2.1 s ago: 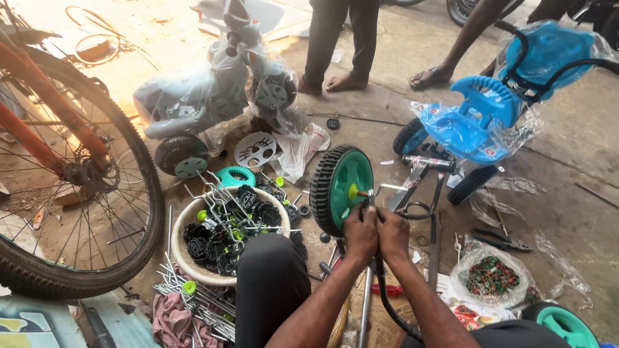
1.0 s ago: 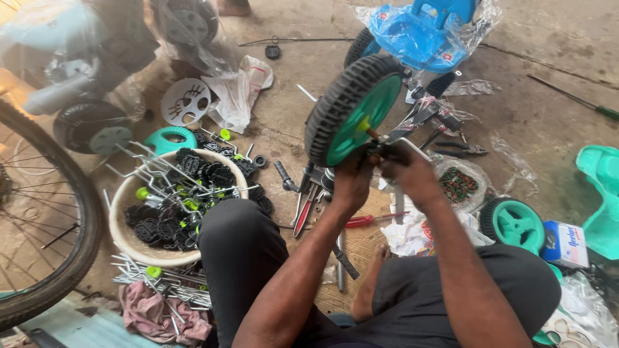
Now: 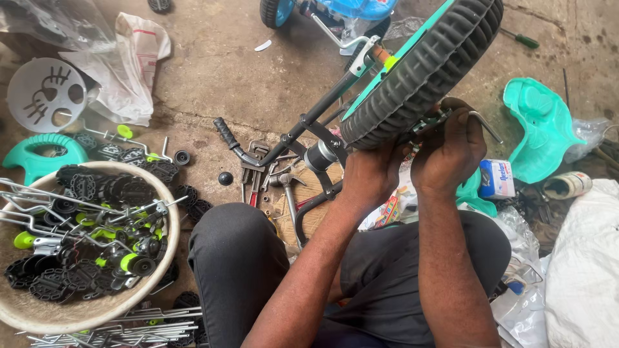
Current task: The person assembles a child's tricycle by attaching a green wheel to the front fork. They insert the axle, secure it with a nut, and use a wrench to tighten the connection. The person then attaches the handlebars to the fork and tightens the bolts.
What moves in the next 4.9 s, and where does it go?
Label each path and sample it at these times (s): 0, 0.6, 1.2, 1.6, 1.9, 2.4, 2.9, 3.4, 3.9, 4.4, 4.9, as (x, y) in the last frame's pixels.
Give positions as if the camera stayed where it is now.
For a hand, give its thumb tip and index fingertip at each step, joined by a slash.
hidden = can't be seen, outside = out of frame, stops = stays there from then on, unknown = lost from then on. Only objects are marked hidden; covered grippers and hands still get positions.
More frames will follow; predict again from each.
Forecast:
green wheel with fork and handlebar assembly: (416, 82) (409, 81) (408, 88) (378, 91) (364, 91) (370, 85) (350, 86) (392, 107) (405, 109) (408, 113) (399, 95)
left hand: (403, 149)/(402, 133) (411, 149)/(400, 137) (408, 152)/(399, 145) (395, 151)/(388, 136) (391, 142)/(386, 128) (394, 134)/(386, 128) (378, 136)/(379, 134) (405, 160)/(400, 137) (405, 165)/(403, 139) (398, 162)/(403, 133) (406, 150)/(402, 127)
right hand: (464, 111)/(447, 104) (438, 129)/(434, 116) (432, 135)/(436, 111) (414, 139)/(405, 128) (411, 138)/(409, 127) (442, 124)/(415, 136) (400, 172)/(404, 164) (425, 162)/(431, 146) (427, 158)/(431, 154) (420, 159)/(425, 157) (432, 148)/(424, 126)

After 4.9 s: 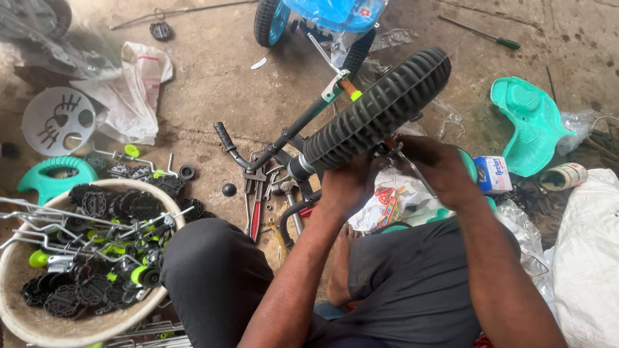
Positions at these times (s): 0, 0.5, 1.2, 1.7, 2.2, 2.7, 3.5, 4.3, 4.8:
green wheel with fork and handlebar assembly: (372, 113) (389, 116) (397, 117) (394, 119) (386, 121) (387, 121) (385, 124) (347, 109) (280, 94)
left hand: (382, 164)/(378, 143) (387, 168)/(382, 155) (386, 174)/(382, 166) (386, 177)/(379, 160) (382, 174)/(375, 161) (378, 173)/(372, 160) (375, 176)/(370, 159) (358, 160)/(351, 150) (309, 132)/(308, 111)
right hand: (406, 161)/(399, 141) (409, 154)/(404, 144) (408, 153)/(400, 146) (407, 158)/(402, 150) (398, 156)/(389, 149) (394, 160)/(391, 143) (407, 187)/(407, 155) (390, 164)/(392, 151) (397, 150)/(397, 145)

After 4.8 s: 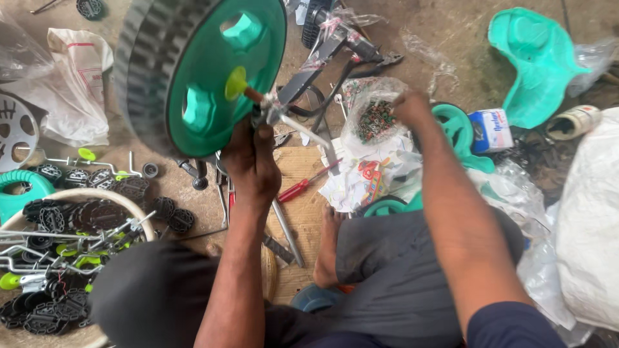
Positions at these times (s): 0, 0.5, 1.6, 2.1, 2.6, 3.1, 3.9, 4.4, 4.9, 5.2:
green wheel with fork and handlebar assembly: (215, 77) (209, 90) (212, 87) (159, 82) (178, 90) (203, 79) (210, 73) (209, 75) (244, 76) (239, 77)
left hand: (264, 124)/(260, 95) (261, 137)/(256, 122) (256, 132)/(252, 116) (216, 123)/(229, 121) (232, 129)/(243, 130) (251, 128)/(255, 115) (257, 118)/(255, 109) (258, 119)/(257, 109) (279, 127)/(277, 113) (277, 133)/(272, 120)
right hand: (392, 114)/(391, 108) (370, 125)/(368, 111) (374, 126)/(378, 121) (382, 104)/(380, 98) (385, 126)/(385, 124) (375, 126)/(377, 119) (363, 123)/(363, 115) (365, 111)/(365, 108) (346, 126)/(336, 113) (319, 131)/(308, 117)

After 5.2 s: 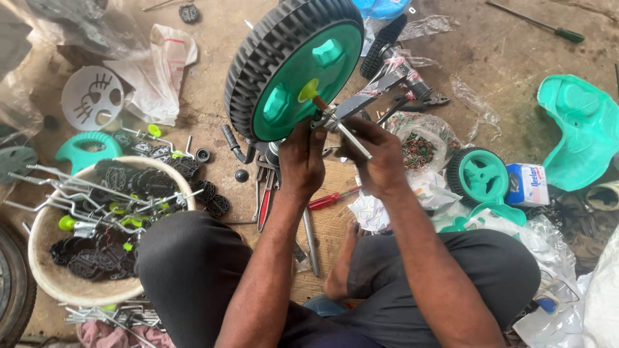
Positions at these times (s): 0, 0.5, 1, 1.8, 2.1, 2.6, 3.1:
green wheel with fork and handlebar assembly: (298, 79) (230, 106) (235, 104) (236, 109) (235, 110) (227, 113) (237, 101)
left hand: (320, 127)/(318, 118) (264, 139)/(275, 133) (258, 146)/(250, 134) (258, 152)/(252, 139) (257, 155)/(253, 144) (256, 154)/(254, 146) (262, 142)/(255, 128)
right hand: (355, 134)/(348, 122) (295, 123)/(289, 119) (285, 131)/(277, 128) (268, 137)/(262, 131) (269, 137)/(264, 133) (266, 134)/(258, 134) (267, 123)/(258, 112)

